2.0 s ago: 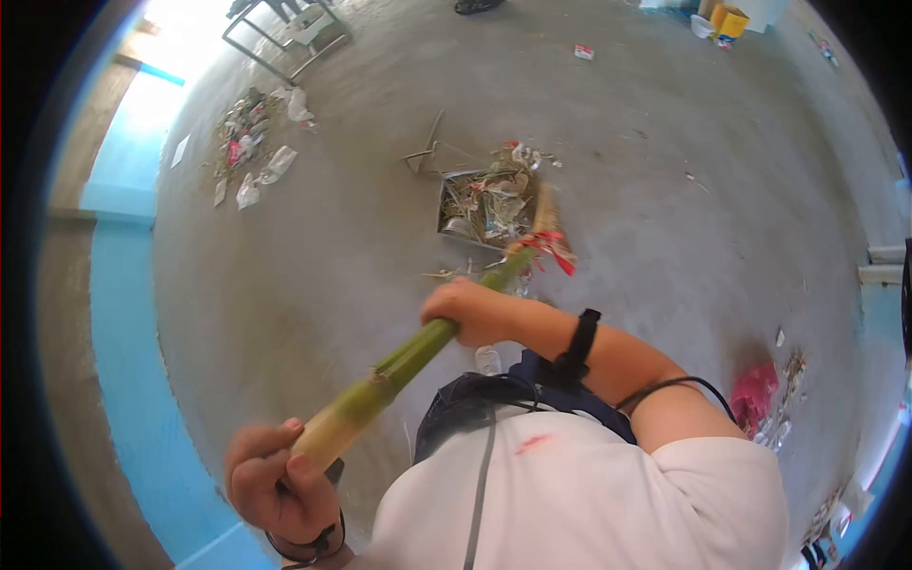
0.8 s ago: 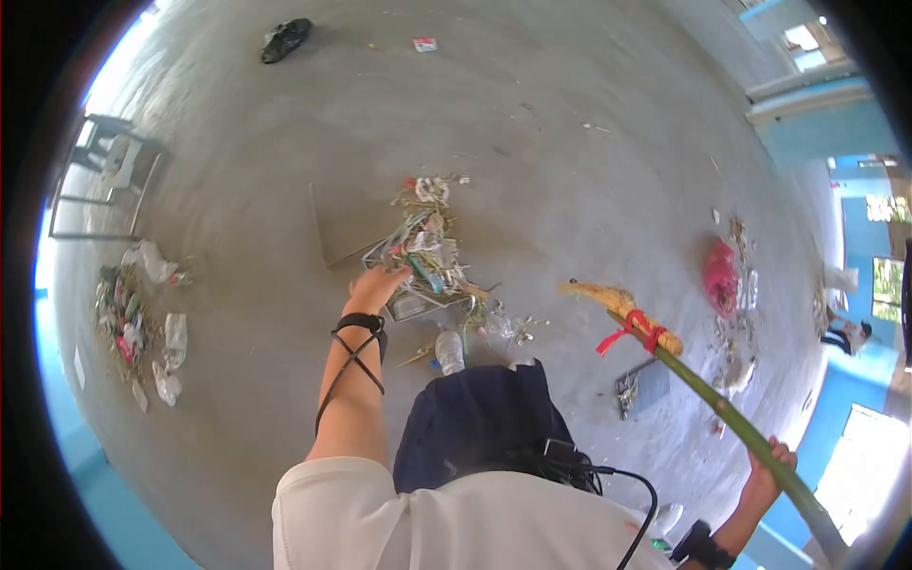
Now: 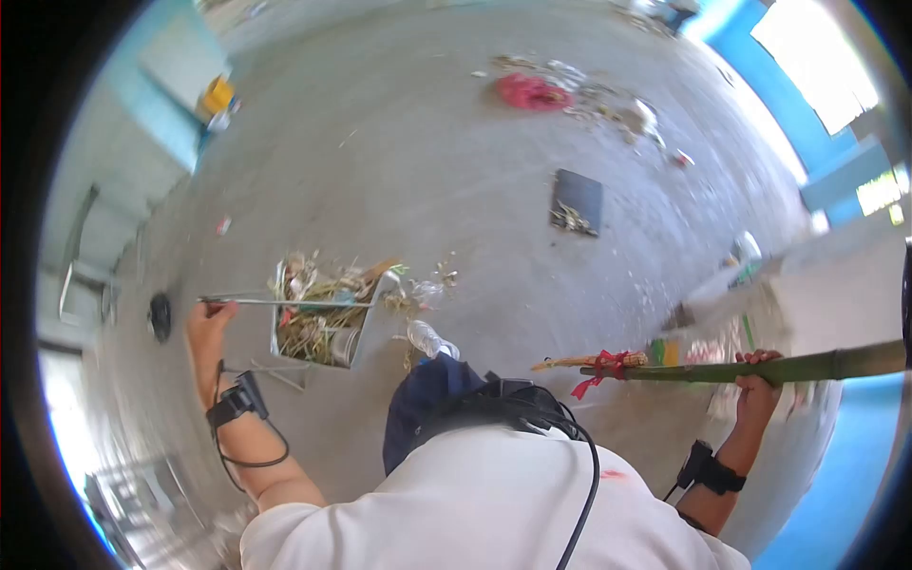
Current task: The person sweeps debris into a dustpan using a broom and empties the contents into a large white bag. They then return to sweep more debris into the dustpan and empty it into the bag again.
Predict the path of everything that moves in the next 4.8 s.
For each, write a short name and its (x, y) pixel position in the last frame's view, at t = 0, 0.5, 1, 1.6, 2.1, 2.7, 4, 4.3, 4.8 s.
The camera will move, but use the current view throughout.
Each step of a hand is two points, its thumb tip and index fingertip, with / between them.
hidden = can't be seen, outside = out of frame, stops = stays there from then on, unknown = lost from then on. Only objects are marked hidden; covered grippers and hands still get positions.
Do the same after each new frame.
bamboo-handled straw broom: (698, 373) (722, 551) outside outside (590, 440) (599, 364) (605, 382) (605, 376) (615, 369)
metal dustpan with wire handle: (322, 319) (402, 384) (508, 356) (508, 311) (550, 264) (542, 271) (576, 304) (574, 298) (569, 264)
white sack with green stripes: (712, 349) (712, 349) (712, 349) (712, 349) (712, 349) (621, 371) (631, 406) (632, 395) (628, 362)
left hand: (230, 301)/(224, 308) (260, 256)/(239, 270) (691, 231)/(637, 201) unknown
right hand: (744, 383)/(766, 358) (731, 569)/(750, 561) outside outside (575, 446)/(600, 431) (590, 376)/(622, 360) (601, 395)/(610, 389) (599, 388)/(612, 377) (607, 381)/(635, 369)

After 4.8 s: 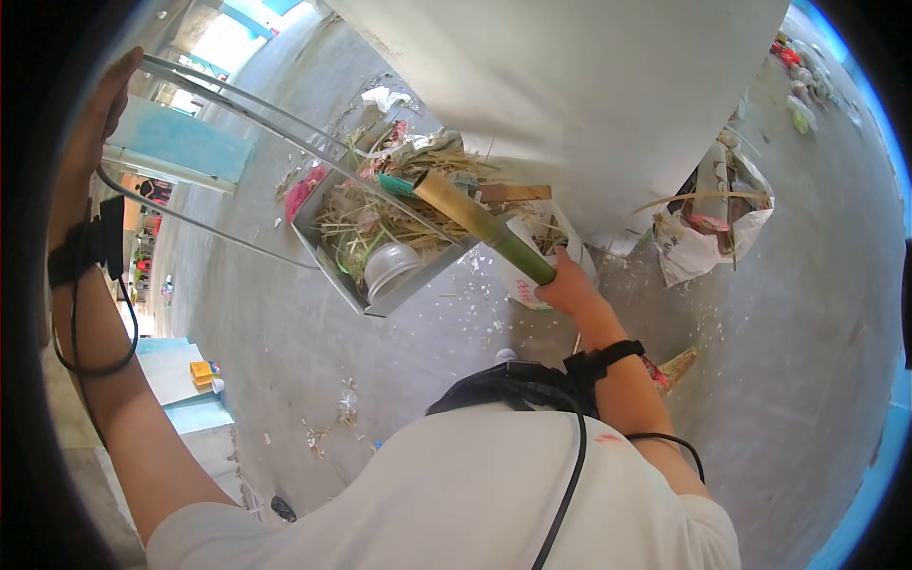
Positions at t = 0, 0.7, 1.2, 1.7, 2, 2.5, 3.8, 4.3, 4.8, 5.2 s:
bamboo-handled straw broom: (539, 271) (543, 266) (553, 271) (550, 271) (548, 272) (556, 272) (564, 260) (565, 262) (567, 260) (546, 273)
metal dustpan with wire handle: (385, 231) (433, 212) (488, 227) (478, 225) (508, 228) (518, 232) (542, 219) (496, 232) (457, 216) (448, 181)
white sack with green stripes: (544, 249) (574, 250) (608, 258) (605, 258) (604, 258) (615, 263) (617, 254) (615, 259) (592, 244) (572, 236)
right hand: (541, 291)/(563, 247) (547, 284)/(560, 267) (563, 289)/(571, 270) (560, 288)/(569, 270) (556, 291)/(561, 278) (567, 293)/(571, 278) (573, 277)/(580, 262) (572, 279)/(580, 264) (572, 277)/(582, 259) (550, 291)/(558, 268)

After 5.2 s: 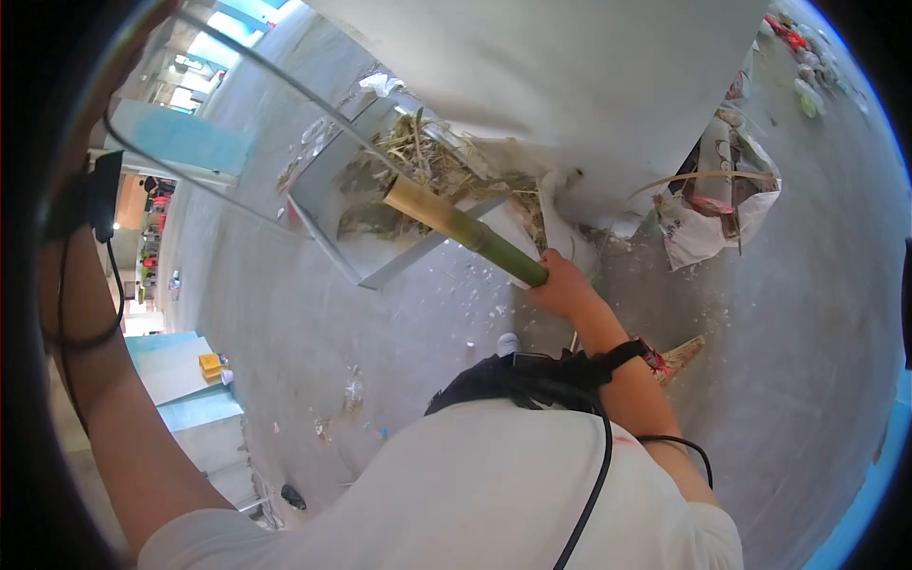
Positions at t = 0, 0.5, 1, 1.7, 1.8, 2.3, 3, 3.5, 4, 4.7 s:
bamboo-handled straw broom: (530, 271) (538, 276) (544, 276) (547, 256) (552, 250) (551, 246) (555, 270) (541, 283) (542, 283) (516, 281)
metal dustpan with wire handle: (388, 197) (459, 220) (474, 231) (504, 209) (495, 209) (512, 207) (505, 206) (561, 224) (559, 232) (403, 266)
white sack with green stripes: (559, 228) (572, 243) (571, 245) (575, 246) (577, 245) (575, 243) (569, 240) (562, 244) (563, 244) (544, 248)
right hand: (533, 291)/(545, 264) (549, 296)/(560, 273) (558, 294)/(566, 270) (556, 275)/(566, 254) (561, 268)/(569, 247) (558, 266)/(566, 242) (563, 288)/(571, 270) (553, 301)/(560, 279) (554, 300)/(561, 280) (522, 306)/(531, 262)

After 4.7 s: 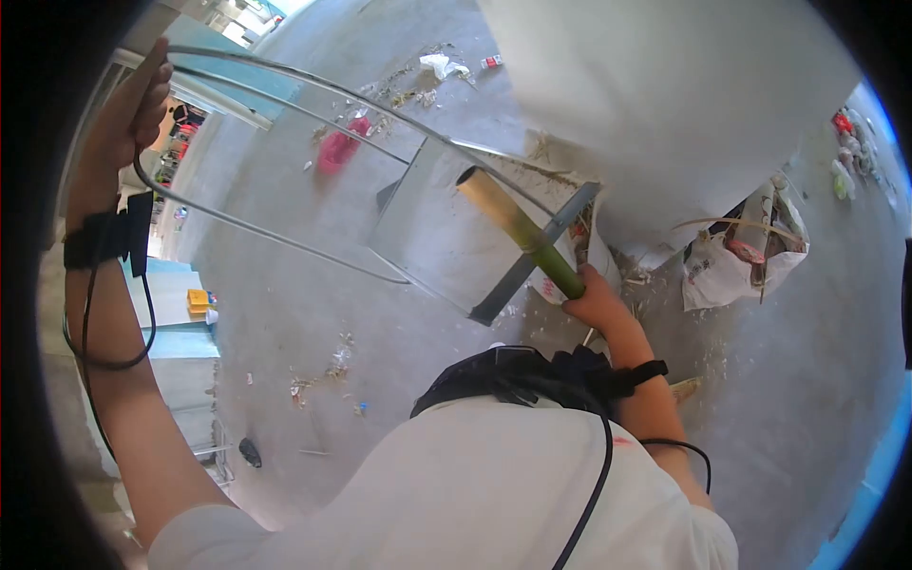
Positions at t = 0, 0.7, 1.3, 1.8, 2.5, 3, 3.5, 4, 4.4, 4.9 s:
bamboo-handled straw broom: (566, 279) (607, 379) (604, 428) (527, 455) (328, 489) (281, 432) (286, 381) (289, 454) (296, 508) outside
metal dustpan with wire handle: (477, 231) (321, 269) (356, 444) (383, 504) (398, 515) (392, 543) (376, 567) (343, 490) stops
white sack with green stripes: (581, 256) (560, 265) stops
left hand: (166, 44)/(156, 79) (145, 300)/(156, 315) (271, 473)/(270, 476) (327, 541)/(328, 543) (363, 568)/(369, 569) outside outside unknown
right hand: (568, 305)/(583, 265) (610, 347)/(617, 343) (611, 402)/(615, 400) (524, 476)/(525, 467) (324, 488)/(321, 479) (278, 433)/(273, 421) (283, 382)/(282, 377) unknown

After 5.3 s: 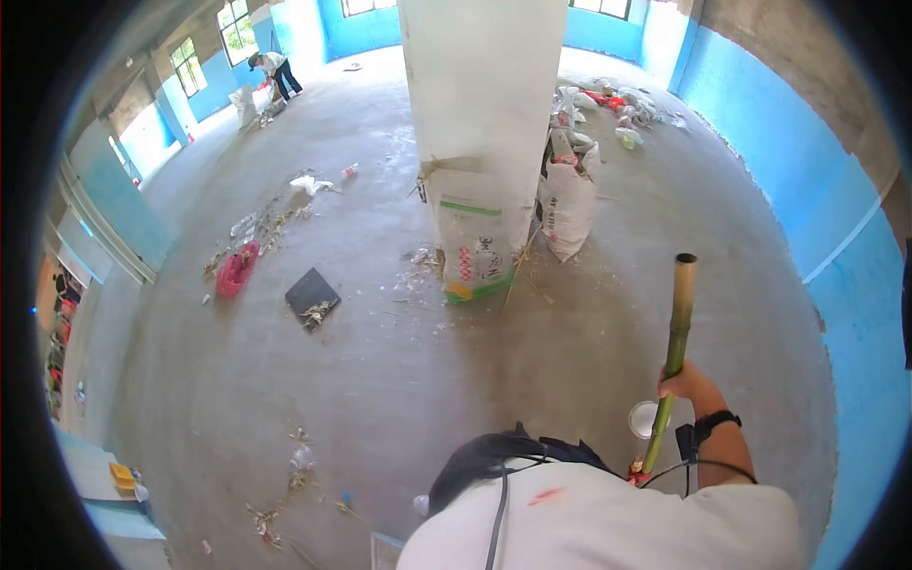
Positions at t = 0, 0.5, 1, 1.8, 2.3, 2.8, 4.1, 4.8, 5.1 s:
bamboo-handled straw broom: (629, 411) (721, 378) (403, 463) (276, 486) (220, 510) (333, 368) (384, 405) (257, 549) (245, 401)
long thin dry stalk: (519, 271) (519, 271) (519, 271) (303, 390) (274, 390) (315, 359) (315, 359) (214, 428) (284, 346)

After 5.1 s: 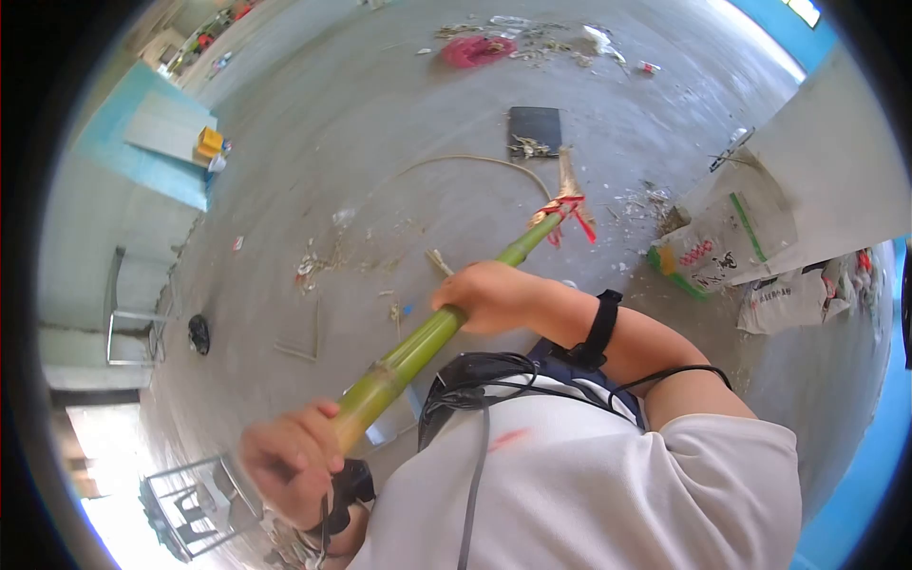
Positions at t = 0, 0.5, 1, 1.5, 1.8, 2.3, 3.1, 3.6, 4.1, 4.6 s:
bamboo-handled straw broom: (484, 282) (643, 122) (556, 102) (488, 38) (541, 79) (505, 40) (492, 70) (344, 142) (248, 180) (352, 91)
flat black folder: (534, 131) (534, 131) (534, 131) (534, 131) (534, 131) (534, 131) (534, 131) (335, 100) (224, 146) (289, 98)
long thin dry stalk: (456, 157) (456, 157) (456, 157) (456, 157) (456, 157) (459, 111) (383, 167) (383, 167) (208, 150) (268, 108)
left hand: (322, 468)/(291, 457) (600, 104)/(592, 93) (487, 74)/(478, 71) (369, 19)/(356, 15) (471, 52)/(459, 48) outside (445, 70)/(431, 68) (288, 172)/(278, 174) (169, 215)/(153, 227) (278, 122)/(264, 127)
right hand: (461, 320)/(446, 315) (628, 157)/(616, 152) (549, 141)/(538, 137) (477, 88)/(467, 83) (545, 125)/(536, 122) (484, 95)/(472, 89) (514, 108)/(497, 108) (372, 177)/(365, 176) (286, 221)/(275, 233) (382, 122)/(372, 129)

